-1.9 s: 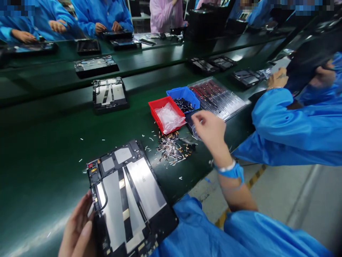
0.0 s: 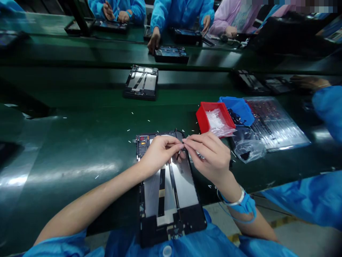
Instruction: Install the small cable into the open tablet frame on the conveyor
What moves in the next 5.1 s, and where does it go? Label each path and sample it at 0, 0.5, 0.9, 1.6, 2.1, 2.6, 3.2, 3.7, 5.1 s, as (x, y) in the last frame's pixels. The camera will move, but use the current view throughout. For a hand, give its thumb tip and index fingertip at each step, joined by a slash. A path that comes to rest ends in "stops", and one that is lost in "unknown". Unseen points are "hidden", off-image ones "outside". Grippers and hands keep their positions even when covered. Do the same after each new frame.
small black flex cable: (182, 146) (185, 146) (185, 147) (182, 144) (188, 143) (180, 156) (146, 172) (147, 174) (148, 169)
left hand: (187, 146)/(187, 154) (187, 150)/(189, 155) (185, 150)/(190, 152) (183, 147)/(185, 154) (182, 149)/(186, 155) (175, 156)/(174, 165) (129, 201)/(135, 186) (131, 198)/(141, 184) (131, 197)/(147, 183)
right hand: (188, 143)/(181, 143) (189, 144)/(188, 147) (189, 147)/(186, 147) (190, 145)/(185, 144) (207, 138)/(200, 135) (185, 152)/(178, 154) (145, 169)/(147, 164) (149, 165)/(149, 166) (149, 161)/(148, 162)

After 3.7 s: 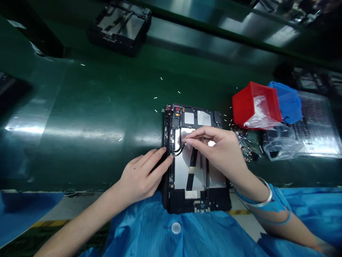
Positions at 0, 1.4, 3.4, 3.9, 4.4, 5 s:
open black tablet frame with silver panels: (197, 160) (197, 160) (207, 67) (226, 64) (248, 60) (248, 60)
left hand: (160, 168)/(172, 157) (163, 167)/(178, 158) (165, 114)/(188, 83) unknown
right hand: (186, 139)/(185, 140) (183, 136)/(181, 136) (257, 167)/(255, 155) (268, 168)/(263, 165) (270, 169)/(264, 165) (259, 169)/(255, 169)

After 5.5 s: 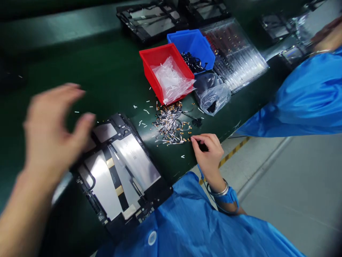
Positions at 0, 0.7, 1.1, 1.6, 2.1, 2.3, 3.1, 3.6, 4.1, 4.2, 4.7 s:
left hand: (115, 128)/(121, 108) (185, 171)/(188, 149) (185, 172)/(189, 150) (185, 171)/(189, 150) stops
right hand: (193, 137)/(192, 139) (196, 144)/(192, 139) (200, 139)/(195, 135) (208, 131)/(203, 129) (202, 128)/(200, 130) (204, 130)/(203, 134) (208, 133)/(203, 133) (206, 131)/(202, 131) (200, 134)/(199, 135) (198, 133)/(197, 135) (192, 133)/(189, 134)

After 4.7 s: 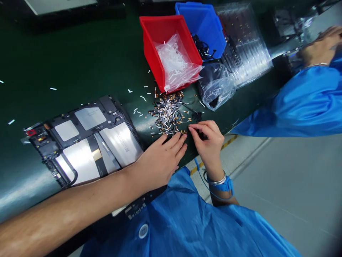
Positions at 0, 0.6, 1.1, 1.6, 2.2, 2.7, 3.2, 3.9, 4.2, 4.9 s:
small black flex cable: hidden hidden hidden hidden hidden (218, 122) (139, 103) (113, 86) (121, 95) (126, 99)
left hand: (180, 165)/(186, 145) (180, 163)/(187, 145) (166, 153)/(174, 139) (165, 154)/(171, 136) (165, 154)/(171, 137) (162, 151)/(171, 137) (126, 111)/(142, 124) (115, 98)/(129, 98) (115, 91)/(122, 99) (122, 102)/(126, 104)
right hand: (192, 127)/(188, 128) (197, 135)/(194, 134) (186, 138)/(186, 141) (188, 137)/(186, 140) (196, 144)/(193, 148) (232, 120)/(219, 124) (162, 89)/(149, 97) (115, 80)/(108, 86) (159, 38)/(151, 38) (148, 70)/(136, 72)

